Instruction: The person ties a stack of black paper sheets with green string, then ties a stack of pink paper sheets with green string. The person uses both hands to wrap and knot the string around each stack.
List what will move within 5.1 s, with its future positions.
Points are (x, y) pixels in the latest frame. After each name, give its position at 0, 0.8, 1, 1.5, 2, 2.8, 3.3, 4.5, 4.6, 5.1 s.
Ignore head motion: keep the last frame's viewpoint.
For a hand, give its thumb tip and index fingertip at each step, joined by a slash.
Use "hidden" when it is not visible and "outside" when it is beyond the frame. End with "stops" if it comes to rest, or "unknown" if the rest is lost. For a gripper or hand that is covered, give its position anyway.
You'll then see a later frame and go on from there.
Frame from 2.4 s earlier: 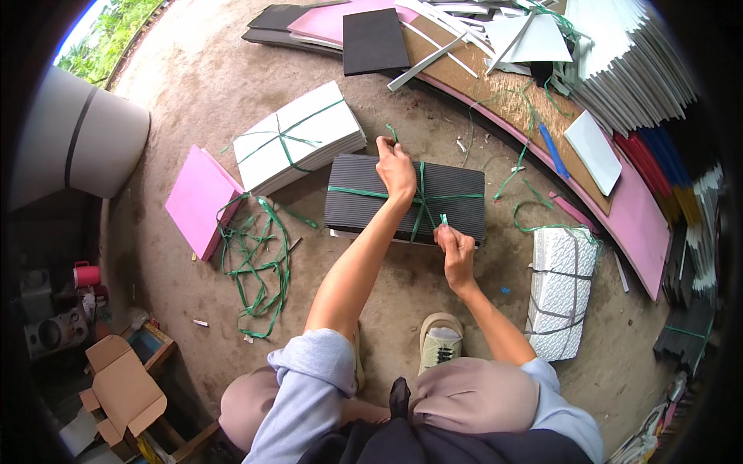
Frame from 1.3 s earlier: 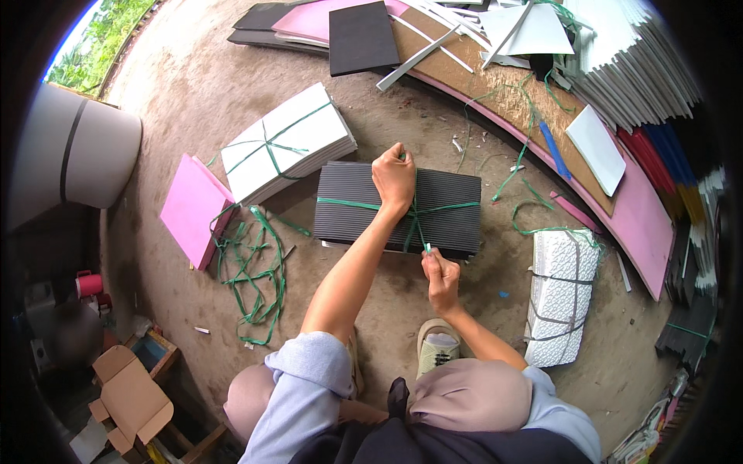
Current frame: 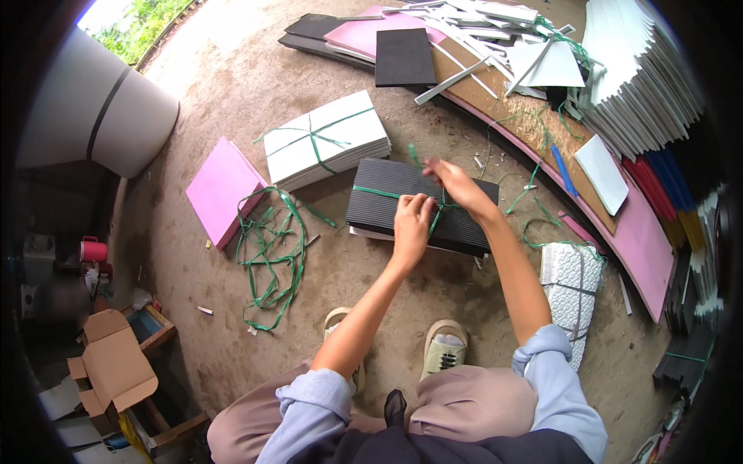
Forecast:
stack of black paper sheets: (423, 205) (423, 205) (423, 205) (423, 205) (423, 205) (418, 202) (378, 155) (299, 113) stops
green binding string: (440, 204) (432, 199) (435, 198) (439, 204) (439, 203) (438, 202) (417, 139) (302, 98) stops
left hand: (432, 198)/(430, 200) (427, 195)/(428, 195) (431, 197)/(435, 194) (404, 213)/(400, 207) (427, 187)/(425, 204) (393, 196)/(388, 185) (352, 172)/(335, 135) (264, 161)/(250, 148) (254, 203)/(241, 191) (265, 262)/(261, 255)
right hand: (430, 164)/(426, 173) (434, 203)/(429, 187) (442, 195)/(432, 188) (462, 189)/(462, 191) (456, 168)/(462, 188) (453, 206)/(459, 194) (447, 132)/(448, 122) (334, 115)/(323, 94) (327, 159)/(321, 140) (304, 218)/(308, 213)

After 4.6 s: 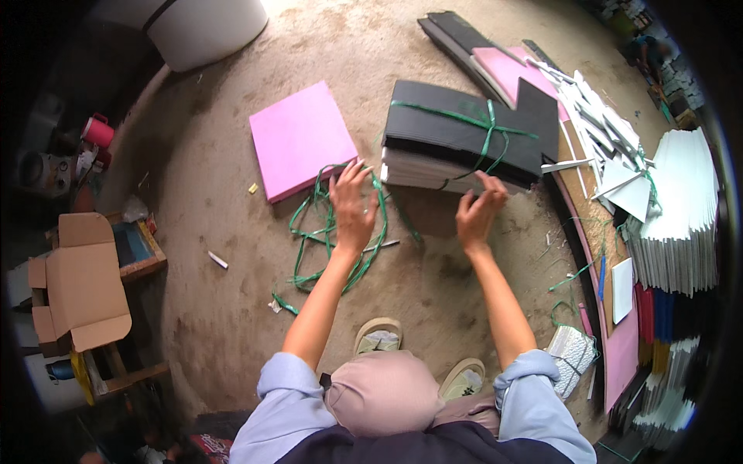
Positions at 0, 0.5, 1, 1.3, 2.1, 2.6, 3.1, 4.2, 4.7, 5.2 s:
tangle of green string: (325, 232) (337, 235) (392, 242) (429, 275) (463, 267) (462, 254) (452, 266) (447, 266) (476, 262) (483, 249)
left hand: (375, 191)/(367, 171) (331, 246)/(329, 237) (454, 216)/(465, 217) (524, 270)/(523, 267) (508, 261)/(495, 267) (295, 188)/(301, 192) (417, 217)/(421, 191) (396, 233)/(393, 210) (461, 259)/(457, 259) (477, 256)/(476, 259)
right hand: (468, 190)/(477, 172) (387, 219)/(394, 215) (484, 216)/(483, 212) (551, 249)/(544, 241) (536, 268)/(530, 267) (607, 270)/(606, 271) (557, 283)/(570, 274) (501, 266)/(507, 252) (513, 264)/(512, 264) (517, 259)/(520, 254)

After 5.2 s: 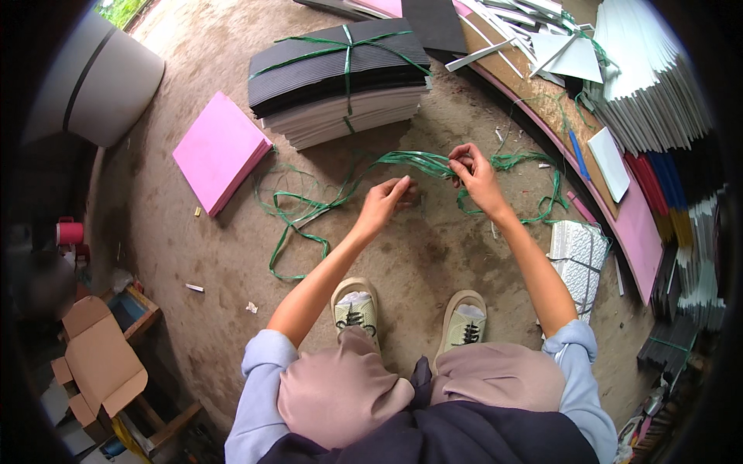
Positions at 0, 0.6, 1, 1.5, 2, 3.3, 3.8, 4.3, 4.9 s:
tangle of green string: (412, 168) (408, 182) (408, 160) (416, 206) (407, 184) (418, 180) (435, 182) (420, 193) (407, 191)
left hand: (405, 177)/(411, 182) (408, 174)/(416, 177) (313, 154)/(312, 166) (288, 195)/(272, 191) (404, 172)/(406, 157) (278, 191)/(268, 189) (430, 185)/(431, 169) (310, 166)/(310, 165) (240, 201)/(238, 201)
right hand: (452, 163)/(454, 158) (437, 170)/(436, 171) (532, 113)/(532, 117) (550, 191)/(561, 188) (439, 166)/(428, 153) (570, 173)/(567, 180) (448, 189)/(459, 192) (562, 157)/(555, 164) (605, 179)/(598, 179)

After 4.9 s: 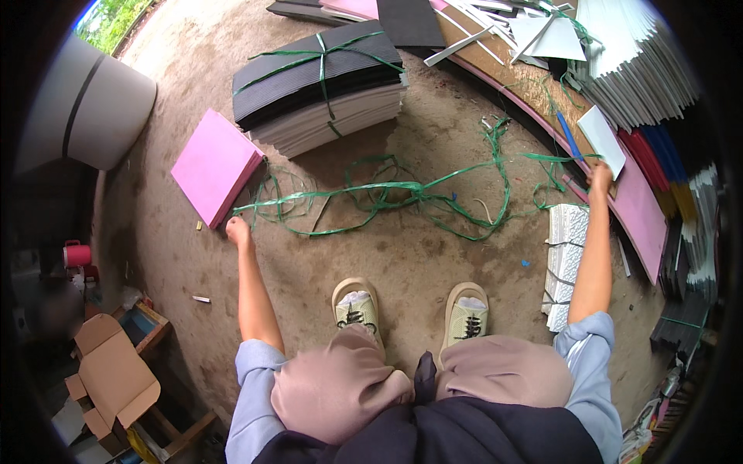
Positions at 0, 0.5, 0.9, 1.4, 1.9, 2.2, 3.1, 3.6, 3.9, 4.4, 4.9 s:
tangle of green string: (395, 191) (397, 195) (403, 200) (365, 194) (330, 199) (312, 206) (278, 200) (279, 203) (279, 203) (281, 202) (295, 208)
length of green string: hidden hidden hidden hidden hidden hidden (508, 167) (473, 156) (466, 152) (450, 165) (456, 187)
left hand: (238, 215)/(236, 216) (389, 190)/(404, 164) (397, 174)/(410, 157) (307, 176)/(310, 183) (322, 156)/(329, 160) (297, 194)/(279, 190) (273, 202)/(272, 208) (391, 166)/(380, 151) (391, 157)/(380, 147) (350, 175)/(348, 187) (277, 211)/(250, 193)
right hand: (592, 159)/(586, 160) (429, 191)/(416, 167) (426, 174)/(418, 163) (530, 139)/(531, 144) (398, 194)/(395, 165) (390, 191)/(385, 168) (548, 153)/(551, 156) (502, 151)/(509, 142) (442, 160)/(444, 149) (426, 161)/(426, 164) (515, 148)/(517, 152)

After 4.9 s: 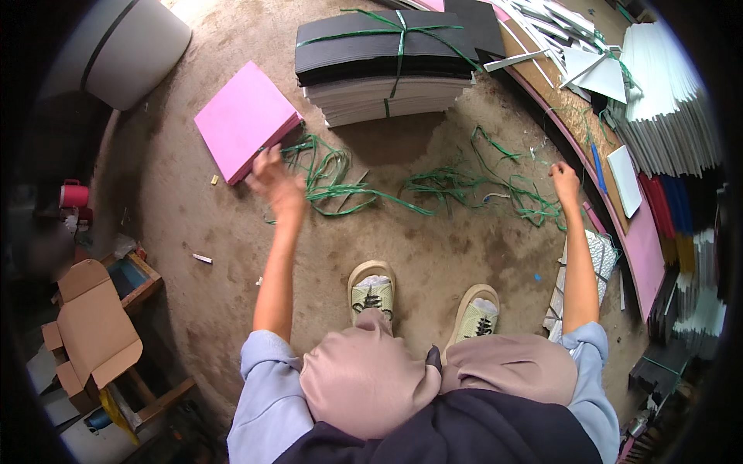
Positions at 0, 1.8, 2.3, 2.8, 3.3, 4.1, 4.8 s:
tangle of green string: (323, 176) (322, 182) (272, 190) stops
length of green string: (488, 188) (497, 212) (484, 202) (466, 201) (497, 183) (431, 184) (366, 188)
left hand: (306, 176)/(281, 151) (306, 165)/(287, 157) (328, 199)/(306, 179) (369, 168)/(366, 174) (463, 150)/(461, 136) (331, 179)/(320, 176) (230, 172)/(209, 174)
right hand: (553, 164)/(553, 168) (492, 166)/(493, 172) (430, 187)/(435, 191) (441, 167)/(443, 171) (495, 151)/(496, 158) (522, 177)/(526, 178) (270, 135)/(272, 109)

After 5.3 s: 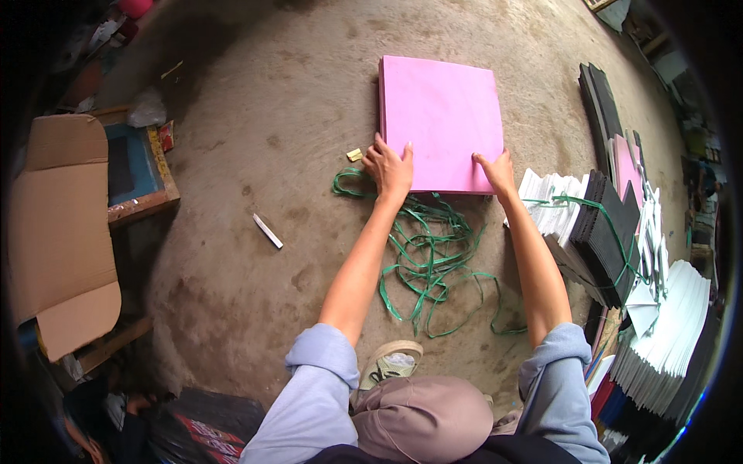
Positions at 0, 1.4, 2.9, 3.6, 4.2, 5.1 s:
length of green string: (490, 296) (491, 302) (556, 323) (558, 329) (560, 362) (547, 381)
stack of pink paper sheets: (440, 125) (585, 375) (512, 340) (517, 345) (540, 369) (540, 366)
left hand: (409, 146)/(373, 135) (501, 306)/(495, 277) (494, 330)/(489, 310) (498, 333)/(493, 313) (539, 349)/(540, 328) (524, 331)/(529, 328)
right hand: (474, 155)/(503, 149) (582, 402)/(614, 384) (546, 333)/(553, 325) (542, 337)/(550, 327) (544, 384)/(547, 378) (551, 365)/(545, 365)

